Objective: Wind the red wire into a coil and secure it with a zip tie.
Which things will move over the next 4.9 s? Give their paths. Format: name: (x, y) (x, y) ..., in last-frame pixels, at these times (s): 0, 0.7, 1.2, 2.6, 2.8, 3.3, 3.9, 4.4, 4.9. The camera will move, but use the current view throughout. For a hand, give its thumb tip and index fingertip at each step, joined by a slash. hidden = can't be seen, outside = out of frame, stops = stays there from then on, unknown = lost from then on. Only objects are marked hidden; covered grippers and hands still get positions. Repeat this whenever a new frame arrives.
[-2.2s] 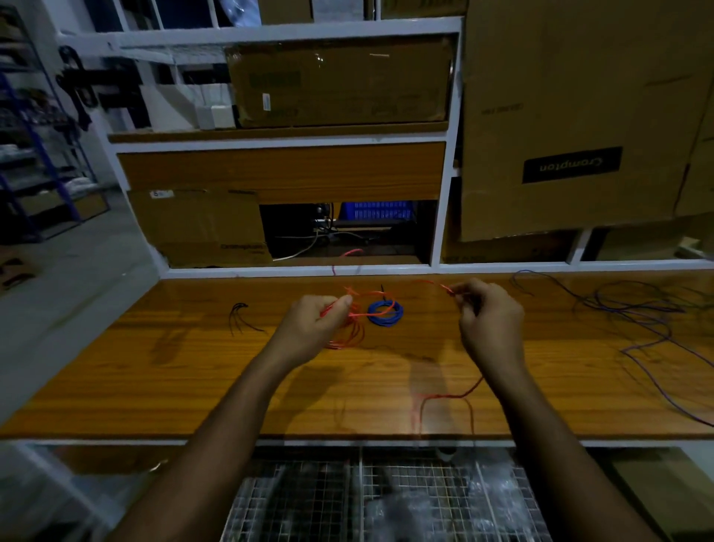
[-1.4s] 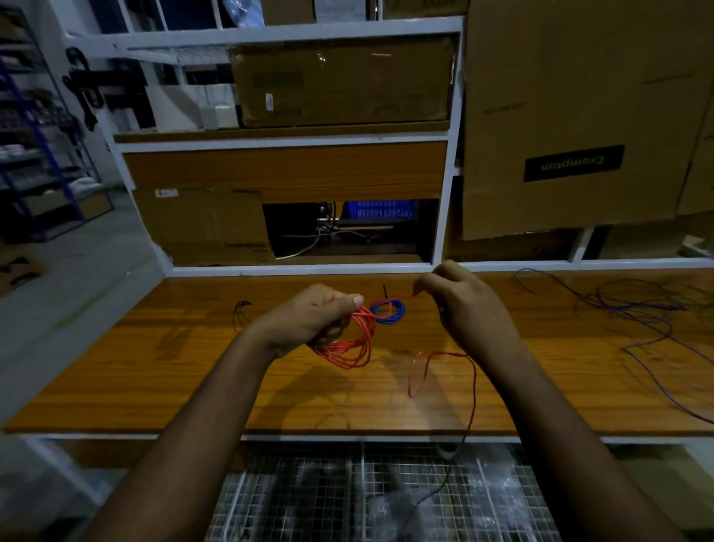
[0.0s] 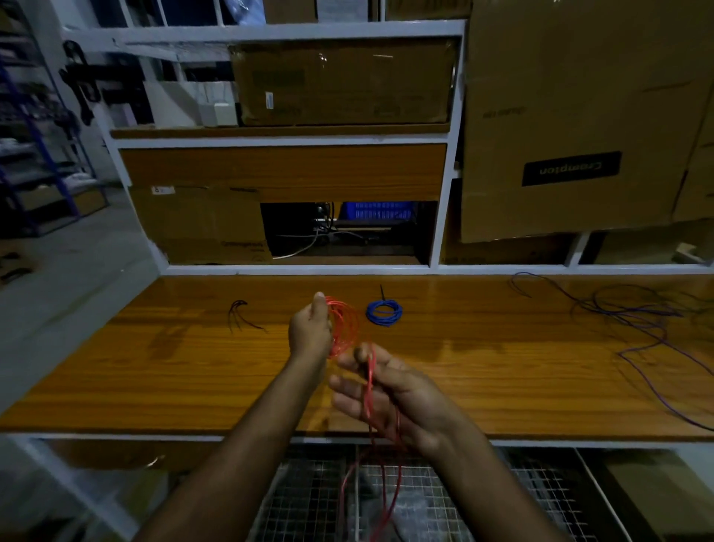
red wire: (339, 326) (382, 417) (374, 413) (359, 456) (359, 464) (353, 482) (319, 404) (312, 401) (319, 403)
left hand: (319, 292)/(327, 320) (380, 382)/(374, 415) (348, 375)/(349, 402) (358, 419)/(362, 444) (358, 428)/(364, 454) (355, 438)/(362, 463) (307, 381)/(308, 412) (302, 375)/(308, 401) (305, 373)/(312, 406)
right hand: (356, 362)/(350, 358) (438, 349)/(430, 348) (412, 433)/(402, 414) (416, 405)/(412, 401) (419, 393)/(418, 389) (428, 393)/(423, 390) (435, 441)/(434, 441) (384, 468)/(384, 442) (326, 493)/(326, 469)

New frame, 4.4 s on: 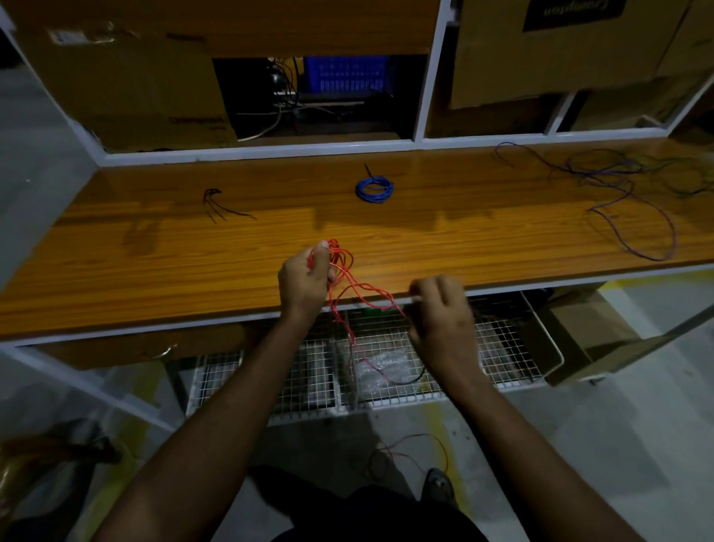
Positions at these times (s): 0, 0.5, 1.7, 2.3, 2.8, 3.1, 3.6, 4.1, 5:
red wire: (338, 266) (344, 267) (342, 256) (318, 247) (341, 250) (340, 245) (329, 243) (349, 244) (333, 254)
left hand: (322, 243)/(333, 266) (328, 239)/(340, 269) (324, 228)/(339, 242) (297, 221)/(314, 238) (322, 214)/(337, 236) (319, 207)/(336, 226) (323, 211)/(325, 249) (348, 209)/(336, 248) (329, 224)/(319, 261)
right hand: (413, 314)/(415, 291) (360, 341)/(358, 323) (356, 315)/(361, 310) (397, 318)/(387, 305) (382, 312)/(388, 280) (371, 307)/(376, 302) (415, 273)/(419, 271) (411, 269)/(406, 273) (477, 239)/(473, 233)

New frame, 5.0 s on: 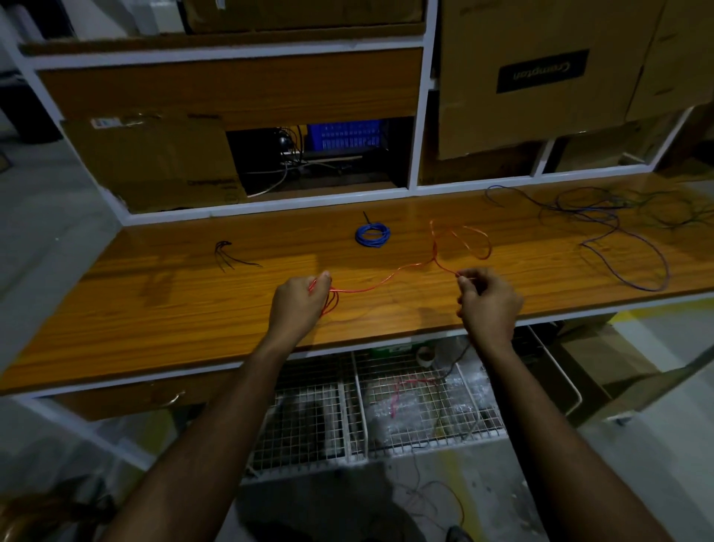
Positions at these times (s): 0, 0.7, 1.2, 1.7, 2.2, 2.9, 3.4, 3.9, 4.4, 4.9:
red wire: (330, 298) (326, 294) (321, 274) (352, 275) (344, 274) (415, 252) (404, 292) (405, 297) (422, 285) (411, 269)
left hand: (325, 271)/(317, 306) (317, 268)/(319, 300) (307, 244)/(314, 273) (337, 254)/(339, 284) (331, 237)/(340, 260) (399, 214)/(401, 237) (384, 255)/(392, 279) (370, 262)/(382, 287) (392, 261)/(398, 281) (384, 243)/(387, 259)
right hand: (465, 279)/(460, 274) (457, 265)/(452, 261) (476, 310)/(469, 314) (490, 257)/(494, 263) (537, 305)/(533, 320) (423, 238)/(418, 232) (410, 258)/(397, 280) (409, 259)/(402, 280) (434, 251)/(422, 256) (433, 275)/(411, 286)

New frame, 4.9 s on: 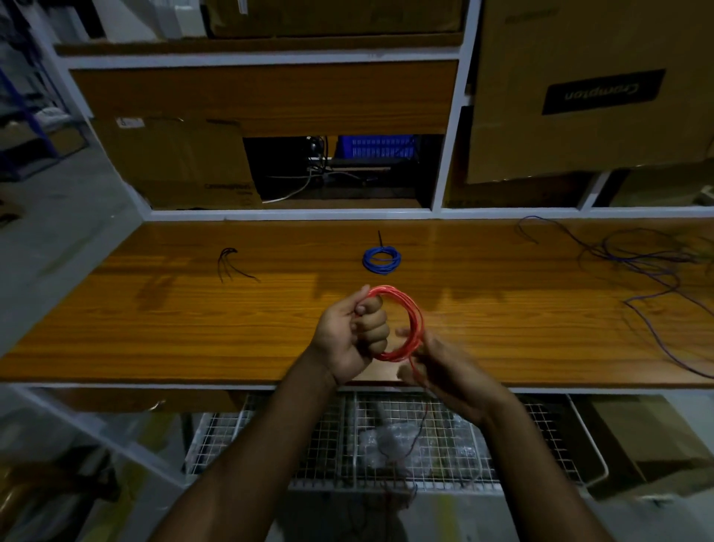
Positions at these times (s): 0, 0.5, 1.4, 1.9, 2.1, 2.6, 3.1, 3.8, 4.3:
red wire: (394, 323) (373, 281) (365, 288) (381, 294) (386, 314) (396, 302) (371, 270) (397, 311) (399, 311)
left hand: (366, 289)/(362, 311) (349, 251)/(345, 272) (333, 259)/(334, 280) (352, 264)/(353, 285) (371, 268)/(393, 284) (375, 259)/(376, 287) (338, 235)/(345, 258) (385, 262)/(383, 288) (387, 262)/(384, 288)
right hand: (418, 335)/(396, 338) (405, 382)/(406, 393) (522, 292)/(522, 291) (404, 376)/(385, 376) (384, 304)/(369, 299) (411, 244)/(428, 262) (445, 357)/(433, 350) (399, 278)/(393, 261) (400, 282)/(399, 260)

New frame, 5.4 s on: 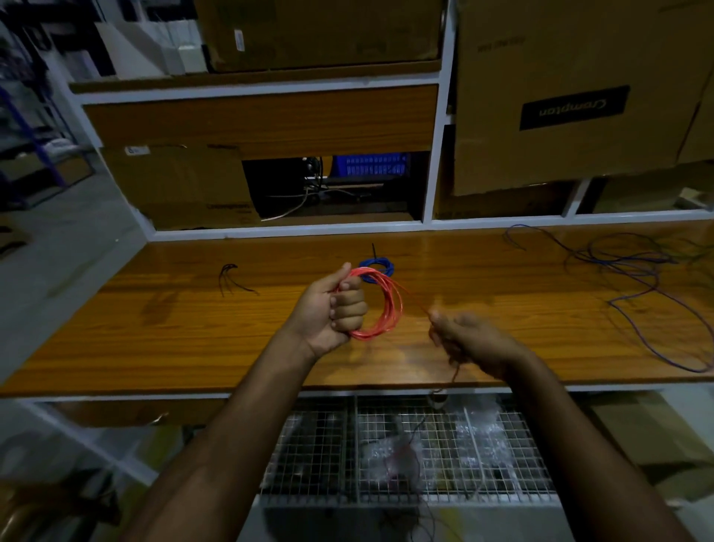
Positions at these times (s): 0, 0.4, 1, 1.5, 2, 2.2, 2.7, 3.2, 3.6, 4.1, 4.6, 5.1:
red wire: (373, 303) (364, 284) (375, 307) (388, 301) (353, 280) (357, 279) (365, 298) (367, 296) (351, 273) (336, 259) (333, 285) (319, 287)
left hand: (350, 267)/(346, 287) (338, 256)/(338, 274) (358, 265)/(371, 280) (365, 265)/(368, 289) (324, 248)/(319, 272) (326, 251)/(325, 273) (350, 262)/(361, 287) (346, 254)/(340, 281) (322, 240)/(319, 262) (300, 231)/(304, 253) (309, 254)/(315, 276) (293, 260)/(299, 280)
right hand: (429, 314)/(435, 341) (406, 373)/(402, 377) (376, 283)/(352, 266) (374, 252)/(368, 239) (459, 339)/(443, 334) (430, 368)/(427, 363) (366, 297)/(344, 290) (379, 250)/(408, 277) (432, 308)/(418, 326) (435, 330)/(428, 325) (411, 304)/(409, 311) (475, 263)/(462, 255)

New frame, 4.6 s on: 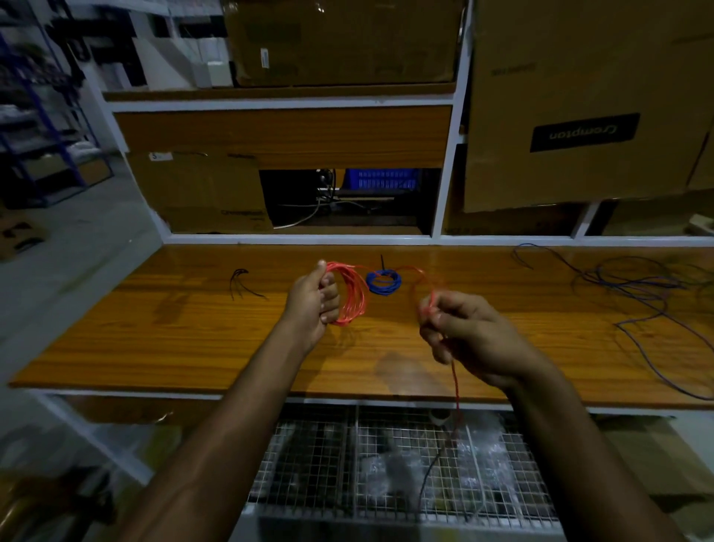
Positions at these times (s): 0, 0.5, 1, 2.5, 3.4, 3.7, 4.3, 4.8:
red wire: (344, 293) (330, 294) (331, 292) (343, 285) (346, 273) (344, 275) (381, 298) (355, 277)
left hand: (321, 262)/(327, 284) (305, 267)/(311, 287) (305, 267)/(312, 284) (312, 258)/(320, 277) (312, 244)/(315, 265) (310, 248)/(317, 268) (358, 263)/(369, 283) (324, 244)/(323, 266)
right hand: (419, 314)/(418, 321) (483, 278)/(470, 269) (456, 284)/(453, 288) (468, 285)/(458, 278) (365, 356)/(356, 363) (367, 400)/(358, 374) (367, 253)/(365, 241) (434, 306)/(439, 316)

